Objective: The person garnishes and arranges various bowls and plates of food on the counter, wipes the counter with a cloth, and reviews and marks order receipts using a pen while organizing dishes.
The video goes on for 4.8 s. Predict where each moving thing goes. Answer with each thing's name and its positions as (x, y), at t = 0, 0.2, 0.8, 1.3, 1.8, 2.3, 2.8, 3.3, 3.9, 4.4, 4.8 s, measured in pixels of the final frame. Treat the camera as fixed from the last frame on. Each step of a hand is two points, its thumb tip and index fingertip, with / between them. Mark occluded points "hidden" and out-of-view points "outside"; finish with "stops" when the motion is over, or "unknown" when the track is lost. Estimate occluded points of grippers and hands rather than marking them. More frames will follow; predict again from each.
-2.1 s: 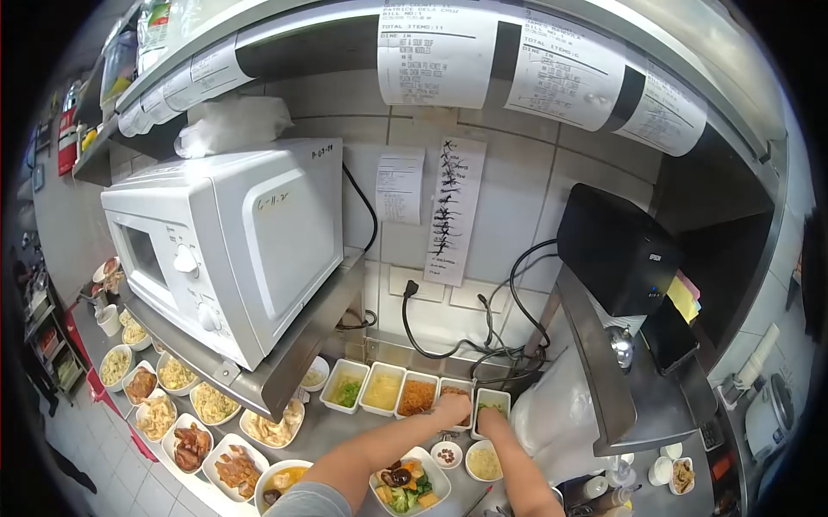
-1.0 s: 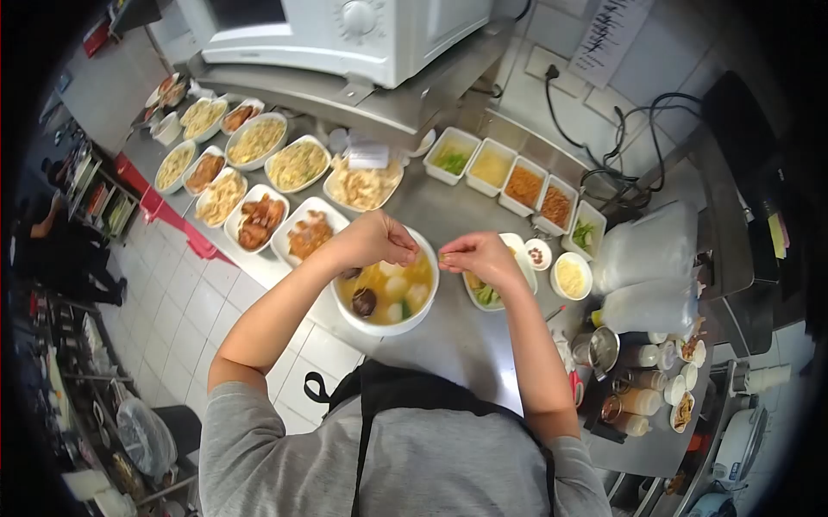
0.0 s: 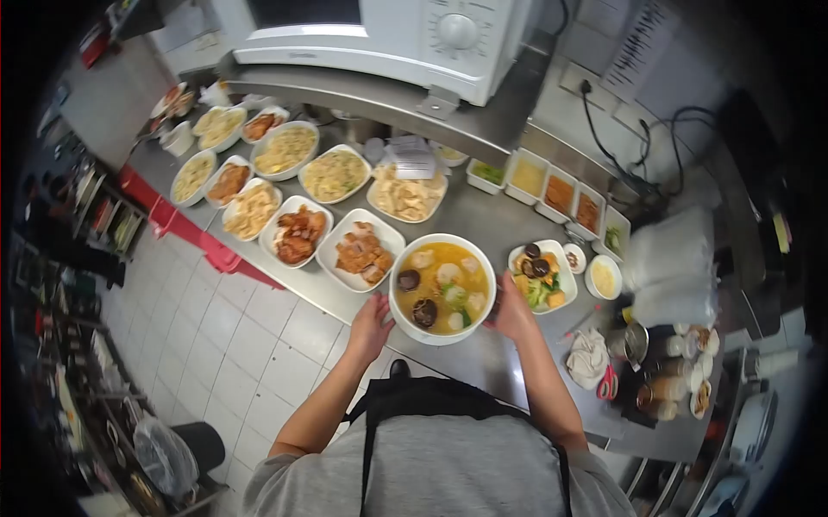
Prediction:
large white bowl of wonton soup: (442, 288) (443, 289) (503, 360) (610, 489) (660, 476) (677, 433) (674, 427) stops
square white dish of braised meat: (703, 333) (703, 333) (703, 333) (703, 333) (703, 333) (703, 333) (703, 333) (703, 332) (715, 319) (717, 328) (717, 328)
small bowl of white rice: hidden hidden (712, 343) (712, 343) (712, 343) (712, 343) (712, 343) (712, 343) (726, 324) (724, 335) (726, 337)
left hand: (378, 296)/(392, 296) (390, 277)/(410, 272) (450, 332)/(474, 333) (598, 467)/(606, 467) (660, 452)/(662, 456) (672, 418)/(674, 420) (697, 419)/(692, 409) (698, 344)/(691, 328) (711, 325)/(708, 313) (715, 333)/(711, 322) (702, 361)/(704, 336)
right hand: (507, 272)/(486, 278) (494, 265)/(468, 273) (556, 352)/(530, 342) (644, 491)/(628, 483) (679, 484)/(670, 476) (692, 435)/(684, 431) (686, 441)/(682, 436) (715, 359)/(723, 333) (725, 335)/(734, 316) (723, 346)/(733, 327) (716, 373)/(722, 353)

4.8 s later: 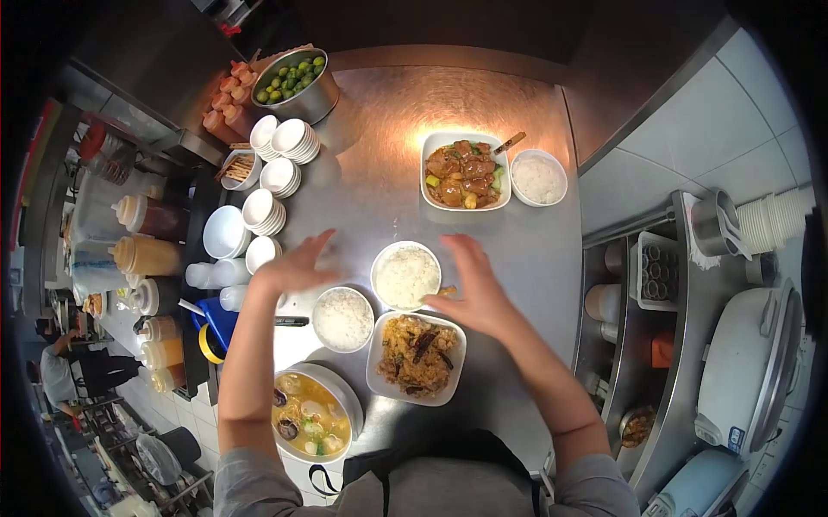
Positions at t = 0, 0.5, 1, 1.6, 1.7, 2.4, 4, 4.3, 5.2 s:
small bowl of white rice: (406, 274) (404, 270) (539, 230) (546, 237) stops
small bowl of white rice: (343, 319) (348, 314) (479, 249) (479, 241) stops
square white dish of golden fried food: (415, 358) (415, 358) (415, 358) (416, 357) (419, 360) (521, 315) (530, 312) stops
white wiping cloth: (150, 327) (150, 327) (150, 327) (150, 327) (150, 327) (150, 327) (383, 264) (408, 174) (458, 373)
left hand: (332, 283)/(333, 222) (345, 353)/(359, 282) (484, 289)/(471, 206) (383, 318)/(381, 330) (388, 327)/(389, 333) (394, 341)/(393, 332) (203, 483)/(184, 463) (240, 469)/(230, 448) (255, 348)/(260, 335)
right hand: (431, 299)/(446, 237) (399, 307)/(400, 240) (526, 258)/(556, 201) (446, 399)/(450, 364) (445, 392)/(454, 355) (546, 355)/(545, 326) (207, 435)/(191, 376) (332, 220)/(344, 173) (418, 415)/(412, 419)

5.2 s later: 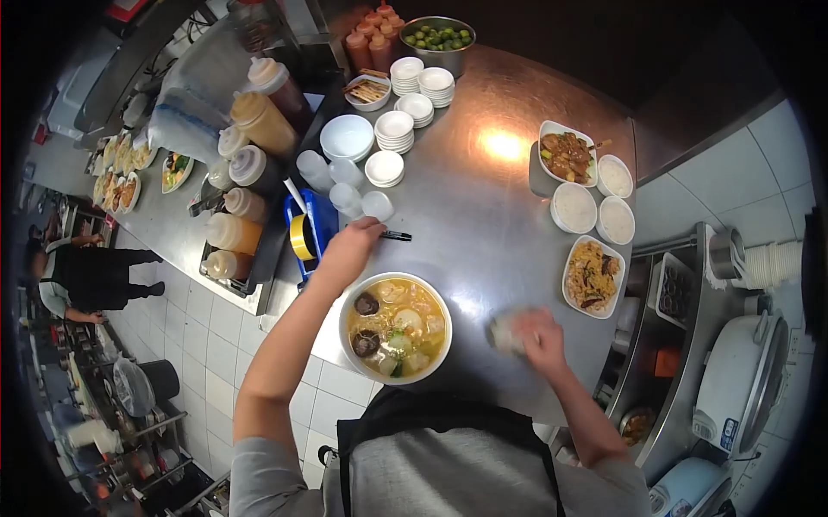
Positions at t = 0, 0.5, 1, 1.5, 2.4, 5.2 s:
large white bowl of wonton soup: (396, 328) (396, 328) (396, 328) (396, 328) (378, 307) (355, 280)
white wiping cloth: (510, 332) (428, 224) (426, 223) (366, 251) (458, 322) (457, 272)
black marker pen: (389, 235) (263, 314) (286, 292) (329, 364) (343, 355) hidden
left hand: (369, 244)/(381, 231) (289, 293)/(267, 293) (308, 279)/(284, 286) (327, 345)/(326, 343) (350, 343)/(341, 326) unknown
right hand: (520, 331)/(514, 336) (434, 240)/(418, 232) (432, 242)/(415, 233) (377, 254)/(356, 253) (444, 344)/(434, 317) unknown

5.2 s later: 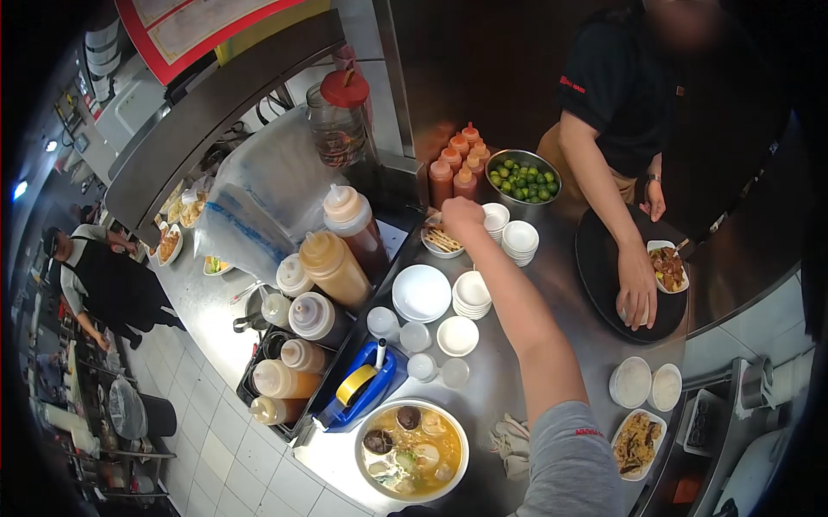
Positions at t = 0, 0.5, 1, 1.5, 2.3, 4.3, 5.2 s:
white wiping cloth: (512, 446) (512, 446) (543, 375) (470, 503) (558, 366) hidden (674, 400)

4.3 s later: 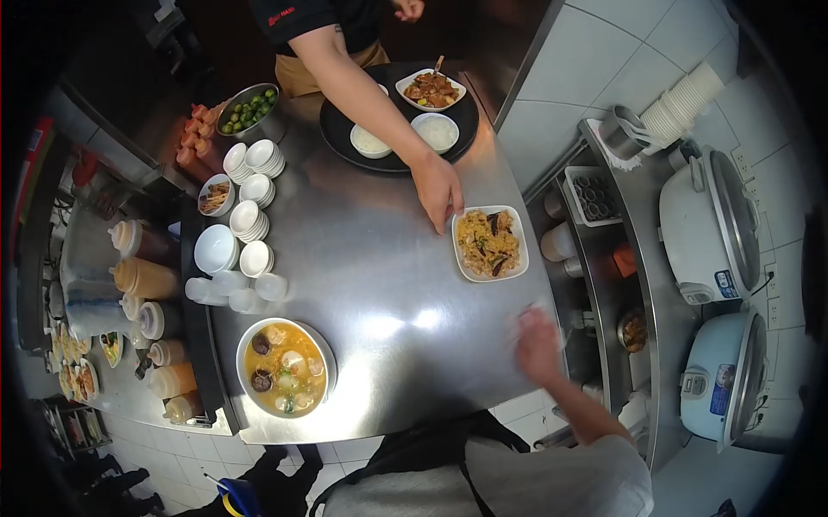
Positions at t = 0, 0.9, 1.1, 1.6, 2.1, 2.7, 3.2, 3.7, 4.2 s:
large white bowl of wonton soup: (285, 368) (285, 368) (285, 368) (285, 368) (285, 368) (296, 361) (368, 301) (372, 293) (377, 286)
white wiping cloth: hidden (513, 185) (552, 232) (351, 412) (301, 434) stops
black marker pen: hidden hidden hidden (319, 491) (248, 420) hidden hidden hidden hidden

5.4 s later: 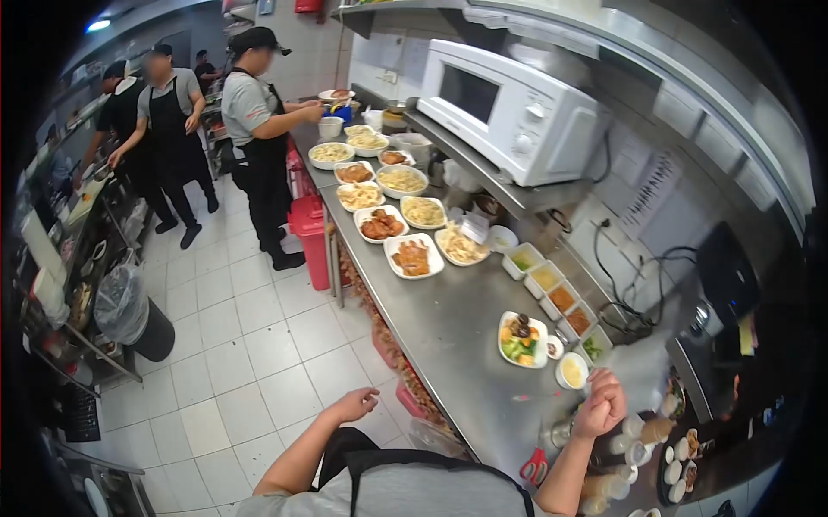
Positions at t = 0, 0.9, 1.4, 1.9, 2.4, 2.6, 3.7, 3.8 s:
round white bowl of fried rice: (331, 154) (331, 154) (331, 154) (331, 154) (331, 154) (331, 154) (320, 151) (313, 147)
left hand: (375, 404)/(377, 394) (601, 109)/(618, 101) (658, 109)/(656, 88) (655, 112)/(653, 98) (370, 53)/(384, 37) (309, 128)/(315, 128) (309, 161)/(315, 165) (302, 157)/(307, 159)
right hand: (599, 395)/(596, 405) (604, 221)/(599, 216) (596, 336)/(593, 330) (587, 338)/(583, 331) (498, 283)/(494, 281) (415, 207)/(409, 206) (381, 154)/(385, 164) (375, 149)/(377, 156)

